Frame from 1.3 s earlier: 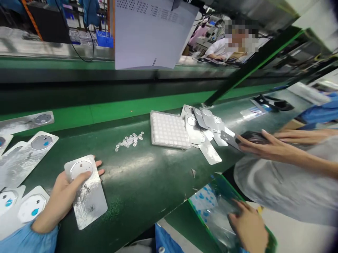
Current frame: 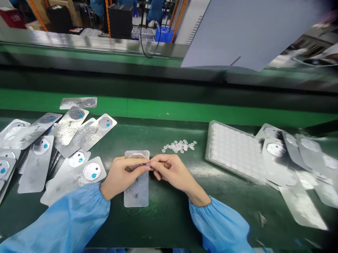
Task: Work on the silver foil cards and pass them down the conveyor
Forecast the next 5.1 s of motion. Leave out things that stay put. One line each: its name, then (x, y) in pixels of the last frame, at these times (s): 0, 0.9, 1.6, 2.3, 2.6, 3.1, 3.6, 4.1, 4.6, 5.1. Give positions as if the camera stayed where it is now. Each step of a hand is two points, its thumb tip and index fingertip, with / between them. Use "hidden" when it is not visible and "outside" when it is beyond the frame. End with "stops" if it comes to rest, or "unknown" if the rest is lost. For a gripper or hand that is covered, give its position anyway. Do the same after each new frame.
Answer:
silver foil card: (137, 180) (137, 180) (136, 179) (138, 178) (136, 171) (159, 107) (146, 87) stops
silver foil card: (96, 132) (96, 132) (96, 132) (96, 132) (96, 132) (94, 132) (123, 149) (127, 169) (133, 180) (134, 182)
protective film with blue tab: hidden hidden hidden hidden hidden hidden (128, 131) (134, 145) (140, 160) (140, 162)
left hand: (150, 167)/(152, 163) (149, 167)/(151, 162) (153, 174)/(140, 140) (152, 174)/(131, 136) (143, 156)/(137, 143) (103, 133)/(91, 120) (127, 143)/(123, 140) (136, 152)/(133, 140) (144, 161)/(146, 151) (145, 164)/(147, 152)
right hand: (149, 164)/(150, 171) (149, 165)/(150, 171) (145, 165)/(145, 171) (144, 166)/(151, 174) (150, 158)/(149, 165) (157, 117)/(155, 129) (133, 165)/(132, 161) (140, 167)/(142, 175) (147, 161)/(139, 157) (146, 162)/(139, 161)

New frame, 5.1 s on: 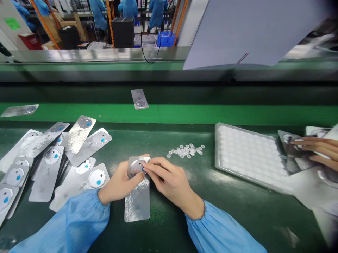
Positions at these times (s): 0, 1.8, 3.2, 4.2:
silver foil card: (138, 190) (143, 186) (146, 192) outside
left hand: (148, 171)/(150, 158) (147, 166)/(143, 154) (150, 165)/(140, 147) (149, 169)/(152, 167)
right hand: (149, 169)/(142, 167) outside (151, 211)/(151, 214) (199, 165)/(194, 164)

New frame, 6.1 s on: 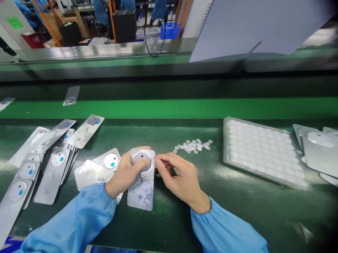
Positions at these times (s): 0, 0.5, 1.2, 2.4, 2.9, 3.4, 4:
silver foil card: (142, 179) (146, 180) (147, 182) (146, 176) (144, 174) (143, 171) (279, 182)
protective film with blue tab: (145, 156) (151, 162) (152, 164) hidden hidden hidden hidden

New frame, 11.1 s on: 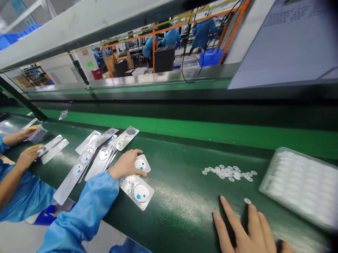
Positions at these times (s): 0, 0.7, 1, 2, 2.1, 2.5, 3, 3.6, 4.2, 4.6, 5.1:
silver foil card: (135, 167) (162, 165) (174, 165) (171, 163) (173, 164) (178, 168) (176, 169) stops

